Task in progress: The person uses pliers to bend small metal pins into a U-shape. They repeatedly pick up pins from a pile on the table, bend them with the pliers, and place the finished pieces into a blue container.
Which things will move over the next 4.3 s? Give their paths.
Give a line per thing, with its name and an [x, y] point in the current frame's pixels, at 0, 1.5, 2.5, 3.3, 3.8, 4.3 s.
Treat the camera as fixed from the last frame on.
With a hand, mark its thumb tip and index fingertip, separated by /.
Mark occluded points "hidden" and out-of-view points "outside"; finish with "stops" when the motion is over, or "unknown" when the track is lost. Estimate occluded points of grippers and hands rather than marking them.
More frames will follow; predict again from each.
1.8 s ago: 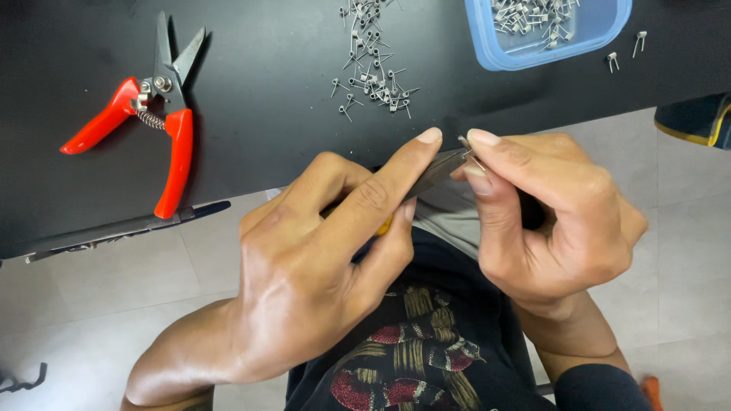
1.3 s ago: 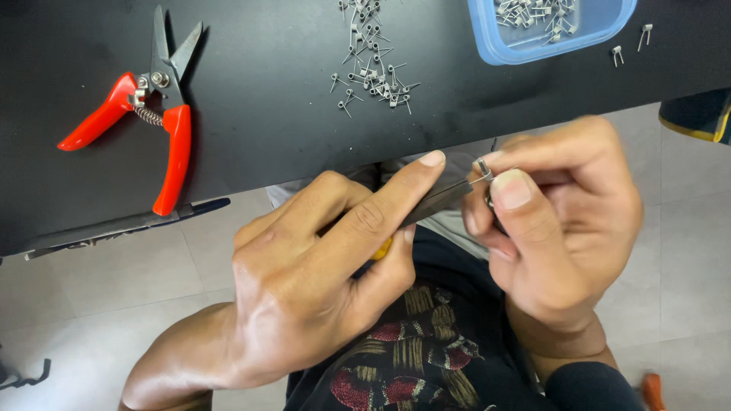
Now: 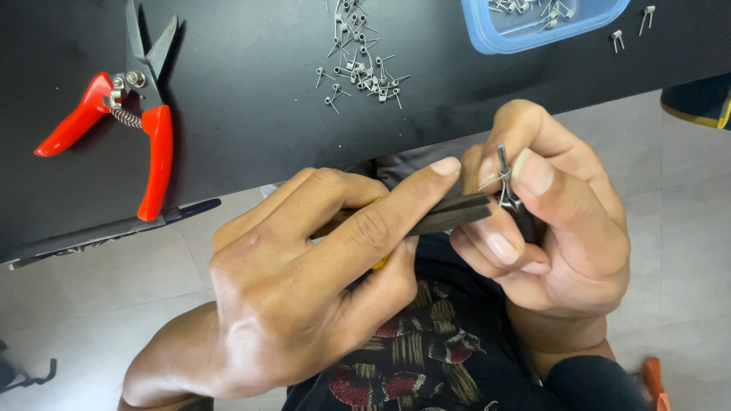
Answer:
yellow-handled pliers: [405, 226] [313, 137] [383, 180] [379, 208] [391, 210] [395, 221]
black-handled metal rod tool: [513, 205] [440, 167] [494, 167] [474, 194] [485, 195] [506, 196]
small coiled metal pin: [320, 73] [370, 132] [448, 128] [458, 158] [475, 168] [497, 166]
left hand: [394, 199]/[437, 175] [357, 129]/[359, 126] [376, 170]/[403, 117] [391, 196]/[406, 147] [381, 185]/[423, 148] [379, 191]/[427, 164]
right hand: [522, 163]/[497, 184] [386, 148]/[386, 140] [471, 133]/[482, 120] [484, 165]/[475, 158] [504, 178]/[504, 167] [514, 154]/[488, 179]

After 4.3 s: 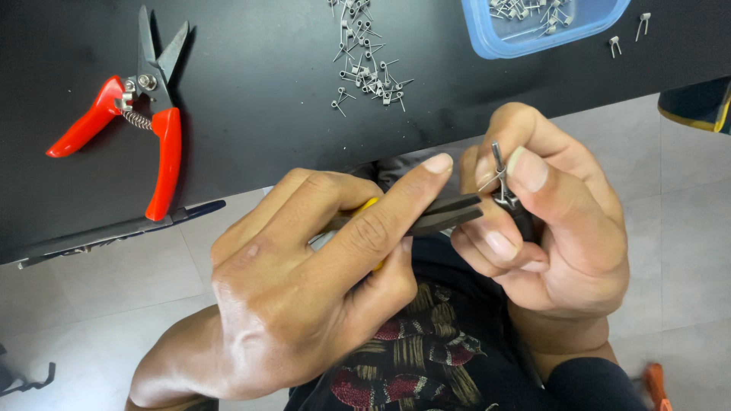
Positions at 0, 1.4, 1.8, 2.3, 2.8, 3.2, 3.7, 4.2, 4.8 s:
yellow-handled pliers: [400, 226] [303, 132] [338, 220] [385, 190] [398, 209] [396, 210] [403, 204] [409, 220] [399, 214]
black-handled metal rod tool: [508, 202] [417, 162] [445, 207] [497, 176] [488, 178] [493, 201] [494, 195] [518, 202] [519, 200]
small coiled metal pin: [335, 104] [350, 114] [401, 183] [456, 146] [477, 154] [481, 168] [491, 165] [510, 174] [513, 181]
left hand: [384, 196]/[431, 170] [335, 118]/[332, 124] [382, 185]/[390, 190] [379, 178]/[405, 128] [386, 188]/[415, 147] [395, 196]/[421, 152] [387, 183]/[435, 146] [399, 196]/[446, 168] [370, 190]/[427, 155]
right hand: [516, 162]/[491, 186] [408, 147]/[374, 118] [440, 196]/[405, 170] [462, 148]/[487, 139] [487, 161]/[498, 145] [505, 171]/[495, 169] [514, 179]/[522, 162] [528, 162]/[505, 185] [545, 164]/[548, 168]

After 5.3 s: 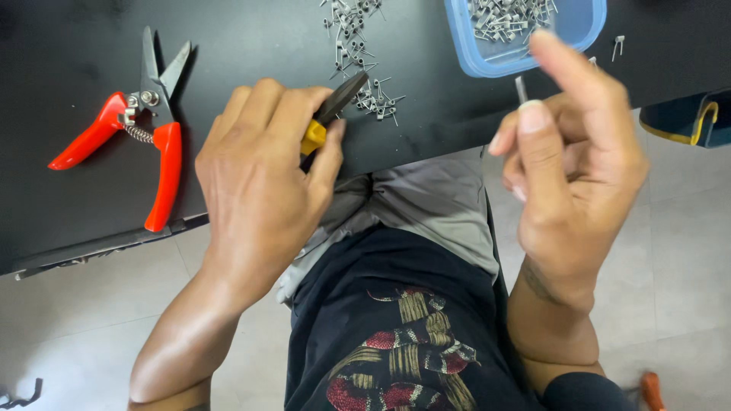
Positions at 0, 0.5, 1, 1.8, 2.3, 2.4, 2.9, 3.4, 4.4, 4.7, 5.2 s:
yellow-handled pliers: [321, 121] [331, 181] [362, 197] [390, 221] [380, 217] [378, 220] [402, 217] [392, 210] [404, 217] [414, 215] [346, 134]
black-handled metal rod tool: [525, 120] [425, 201] [491, 176] [473, 186] [472, 189] [478, 187] [475, 207] [492, 193] [493, 184] [490, 185] [524, 114]
small coiled metal pin: [347, 123] [362, 133] [447, 147] [465, 172] [465, 163] [473, 162] [469, 179] [486, 164] [483, 181] [480, 188] hidden
left hand: [334, 119]/[324, 104] [345, 144]/[353, 144] [390, 192]/[384, 130] [385, 210]/[407, 167] [382, 203]/[403, 160] [373, 208]/[400, 166] [387, 197]/[424, 165] [379, 191]/[418, 153] [372, 198]/[427, 165] [378, 190]/[438, 162] [341, 137]/[366, 90]
right hand: [531, 105]/[544, 42] [413, 169]/[375, 137] [457, 155]/[456, 140] [477, 180]/[486, 160] [488, 184]/[472, 162] [500, 181]/[485, 160] [485, 185]/[483, 185] [502, 153]/[491, 170] [506, 176]/[509, 178] [502, 189]/[511, 184] [535, 95]/[562, 22]

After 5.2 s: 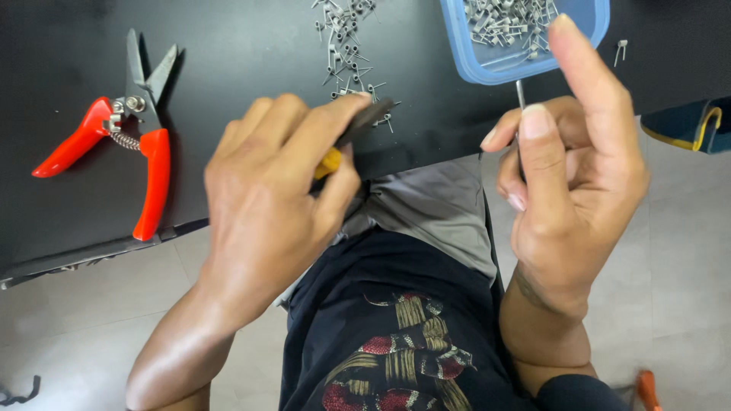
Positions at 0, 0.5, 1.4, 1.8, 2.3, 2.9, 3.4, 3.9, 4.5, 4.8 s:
yellow-handled pliers: [340, 145] [281, 161] [296, 173] [311, 188] [336, 214] [361, 241] [364, 241] [376, 234] [373, 248] [380, 237]
black-handled metal rod tool: [522, 128] [456, 151] [376, 187] [396, 224] [457, 186] [458, 195] [463, 224] [460, 221] [478, 229] [475, 197]
small coiled metal pin: hidden hidden hidden [345, 204] [420, 159] [440, 182] [448, 198] [453, 196] [468, 204] [461, 194]
left hand: [335, 148]/[361, 100] [267, 171]/[283, 145] [289, 168]/[297, 155] [321, 210]/[335, 215] [347, 214]/[363, 161] [365, 234]/[382, 188] [369, 226]/[393, 191] [348, 209]/[396, 179] [347, 220]/[397, 196] [332, 216]/[389, 181]
right hand: [534, 109]/[562, 34] [460, 144]/[448, 103] [374, 182]/[349, 153] [390, 201]/[352, 192] [427, 161]/[436, 150] [453, 188]/[469, 172] [471, 196]/[465, 197] [477, 209]/[474, 194] [480, 190]/[458, 213] [477, 189]/[472, 181]

